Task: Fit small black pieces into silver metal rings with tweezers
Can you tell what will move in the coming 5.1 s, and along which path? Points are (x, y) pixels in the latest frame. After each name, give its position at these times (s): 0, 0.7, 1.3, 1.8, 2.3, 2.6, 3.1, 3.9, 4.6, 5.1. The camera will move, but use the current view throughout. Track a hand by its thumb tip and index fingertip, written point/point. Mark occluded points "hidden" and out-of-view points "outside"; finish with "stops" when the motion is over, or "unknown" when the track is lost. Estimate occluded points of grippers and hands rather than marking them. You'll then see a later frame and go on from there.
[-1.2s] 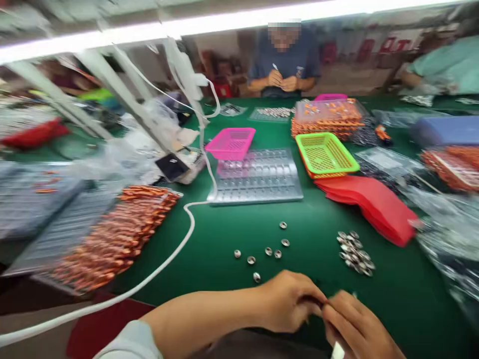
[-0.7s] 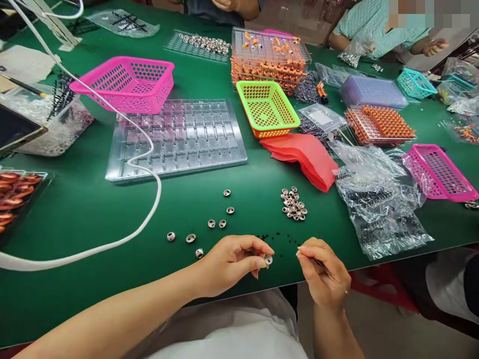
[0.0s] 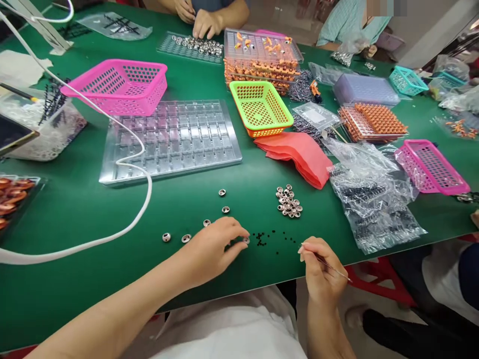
metal tweezers: (326, 264) (330, 266) (339, 270) (337, 268) (335, 266) (343, 264) (308, 246) (323, 253) (339, 251) (303, 229)
silver metal ring: (246, 240) (212, 217) stops
silver metal ring: hidden hidden hidden hidden (282, 208) (280, 209) (251, 233) (252, 235) (252, 235) (250, 229)
left hand: (243, 240)/(249, 240) (273, 214)/(274, 208) (283, 209)/(285, 205) (284, 207)/(286, 210) (281, 208)/(284, 211) (278, 212)/(280, 214) (256, 232)/(258, 232) (254, 238)/(258, 231) (256, 238)/(257, 235) (253, 232)/(255, 229)
right hand: (306, 251)/(304, 250) (311, 254)/(310, 252) (318, 256)/(317, 254) (316, 255)/(315, 253) (312, 252)/(311, 251) (335, 255)/(316, 248) (317, 245)/(299, 242) (311, 248)/(311, 244) (331, 243)/(325, 243) (304, 236)/(298, 241)

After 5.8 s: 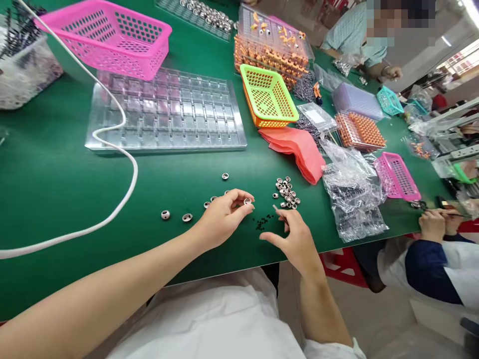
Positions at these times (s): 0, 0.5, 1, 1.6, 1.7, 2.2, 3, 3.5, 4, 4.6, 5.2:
metal tweezers: (280, 213) (264, 215) (275, 216) (275, 215) (270, 216) (264, 221) (278, 218) (288, 216) (304, 211) (310, 228) (303, 227)
silver metal ring: (247, 201) (247, 205) (252, 220) (252, 216) (250, 212) (249, 207) (261, 230) (256, 218) (256, 218) (259, 220) (255, 213)
left hand: (254, 204)/(253, 202) (252, 208)/(252, 207) (252, 225)/(258, 223) (253, 219)/(258, 216) (252, 215)/(255, 213) (251, 210)/(252, 208) (259, 234)/(268, 230) (259, 221)/(263, 216) (258, 222)/(261, 218) (259, 222)/(265, 218) (257, 217)/(261, 212)
right hand: (262, 231)/(274, 215) (263, 219)/(263, 223) (275, 221)/(273, 224) (270, 227)/(268, 218) (267, 227)/(267, 219) (267, 222)/(263, 226) (274, 221)/(272, 222) (278, 222)/(274, 218) (290, 214)/(284, 212) (303, 227)/(294, 224) (288, 223)/(288, 219)

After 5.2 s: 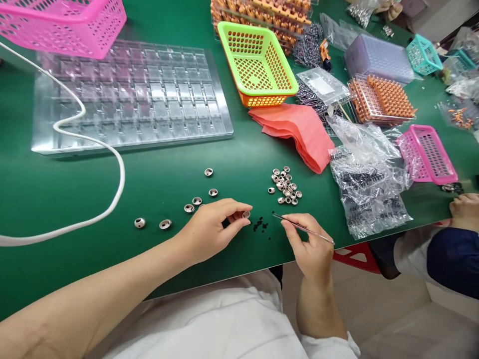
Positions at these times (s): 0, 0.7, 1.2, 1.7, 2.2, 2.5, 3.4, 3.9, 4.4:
metal tweezers: (303, 228) (307, 229) (303, 227) (302, 226) (302, 228) (302, 228) (289, 251) (285, 259) (284, 263)
silver metal ring: (246, 213) (246, 214) (247, 215) (247, 216) (247, 216) (248, 217) (251, 225) stops
left hand: (247, 219)/(253, 212) (248, 220)/(253, 213) (246, 219)/(252, 213) (247, 220)/(253, 213) (247, 221)/(253, 214) (248, 221)/(253, 214) (249, 230)/(259, 222) (249, 230)/(255, 226) (248, 224)/(255, 225)
right hand: (286, 224)/(286, 219) (288, 223)/(287, 219) (287, 222)/(285, 217) (286, 223)/(283, 219) (285, 221)/(282, 218) (286, 222)/(284, 220) (268, 240)/(265, 238) (263, 243)/(260, 244) (264, 244)/(261, 245)

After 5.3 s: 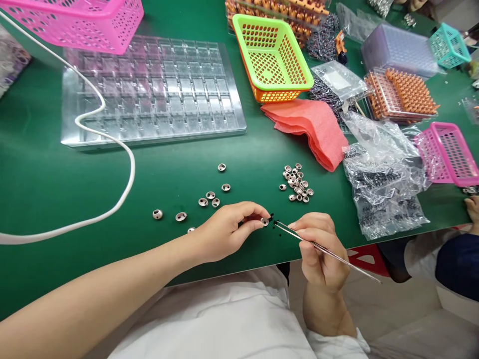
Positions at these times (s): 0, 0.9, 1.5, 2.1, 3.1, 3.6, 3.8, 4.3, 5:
metal tweezers: (326, 251) (288, 268) (285, 275) (287, 277) (284, 281) (313, 279) (344, 262) (328, 256) (312, 256)
silver metal ring: (264, 221) (269, 236) (269, 241) (269, 241) (269, 243) (268, 238) (267, 235) (266, 229) (266, 230)
small black piece: (266, 221) (270, 235) hidden hidden hidden (269, 238) (268, 235) (266, 228) (266, 229)
left hand: (260, 220)/(269, 222) (266, 235)/(273, 241) (263, 238)/(275, 243) (264, 240)/(275, 245) (265, 244)/(275, 249) (271, 239)/(274, 240) (269, 238)/(272, 238) (264, 230)/(269, 230) (264, 230)/(269, 230)
right hand: (303, 242)/(298, 237) (276, 245)/(268, 244) (277, 255)/(266, 249) (277, 256)/(267, 253) (276, 259)/(265, 255) (289, 248)/(285, 239) (329, 248)/(304, 230) (306, 251)/(306, 243) (286, 250)/(290, 246)

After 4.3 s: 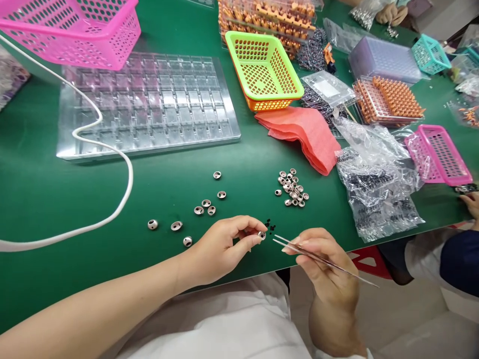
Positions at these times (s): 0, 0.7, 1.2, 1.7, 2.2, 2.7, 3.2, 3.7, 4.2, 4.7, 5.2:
metal tweezers: (324, 260) (309, 261) (312, 263) (309, 263) (309, 266) (309, 266) (309, 267) (309, 265) (309, 267) (340, 289) (289, 280)
silver metal ring: (262, 235) (262, 236) (262, 236) (262, 236) (262, 236) (262, 236) (262, 236) (262, 235) (263, 235) (263, 237) (265, 245)
small black piece: (263, 234) (263, 235) (263, 235) (263, 235) (263, 235) (263, 235) (263, 235) (263, 235) (263, 235) (264, 236) (266, 244)
left hand: (261, 236)/(266, 236) (260, 237)/(265, 236) (261, 237)/(266, 235) (261, 237)/(266, 235) (261, 237)/(266, 235) (261, 238)/(266, 236) (260, 237)/(265, 236) (261, 237)/(266, 236) (262, 237)/(266, 236) (262, 238)/(267, 237) (263, 244)/(270, 246)
right hand: (302, 257)/(302, 249) (283, 256)/(286, 252) (285, 255)/(287, 253) (283, 255)/(286, 254) (283, 256)/(286, 254) (282, 257)/(287, 253) (283, 258)/(287, 254) (284, 256)/(287, 252) (282, 257)/(286, 253) (311, 259)/(301, 251) (275, 256)/(267, 252)

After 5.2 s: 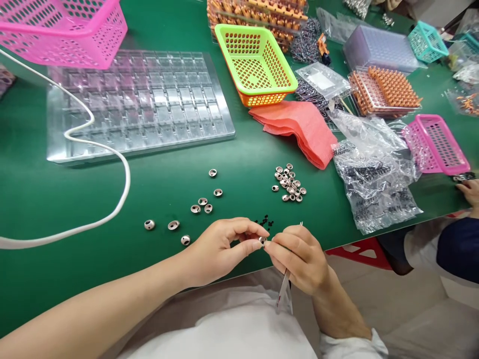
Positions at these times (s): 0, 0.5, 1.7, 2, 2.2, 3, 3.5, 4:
metal tweezers: (287, 274) (288, 283) (338, 253) (326, 258) (318, 259) (313, 261) (313, 264) (318, 266)
left hand: (260, 240)/(268, 241) (260, 248)/(270, 252) (267, 244)/(267, 240) stops
right hand: (273, 251)/(264, 247) (282, 268)/(264, 260) (343, 256)/(306, 234) (301, 256)/(301, 247) (292, 257)/(294, 252) (287, 254)/(285, 252) (286, 256)/(285, 252) (290, 260)/(292, 254)

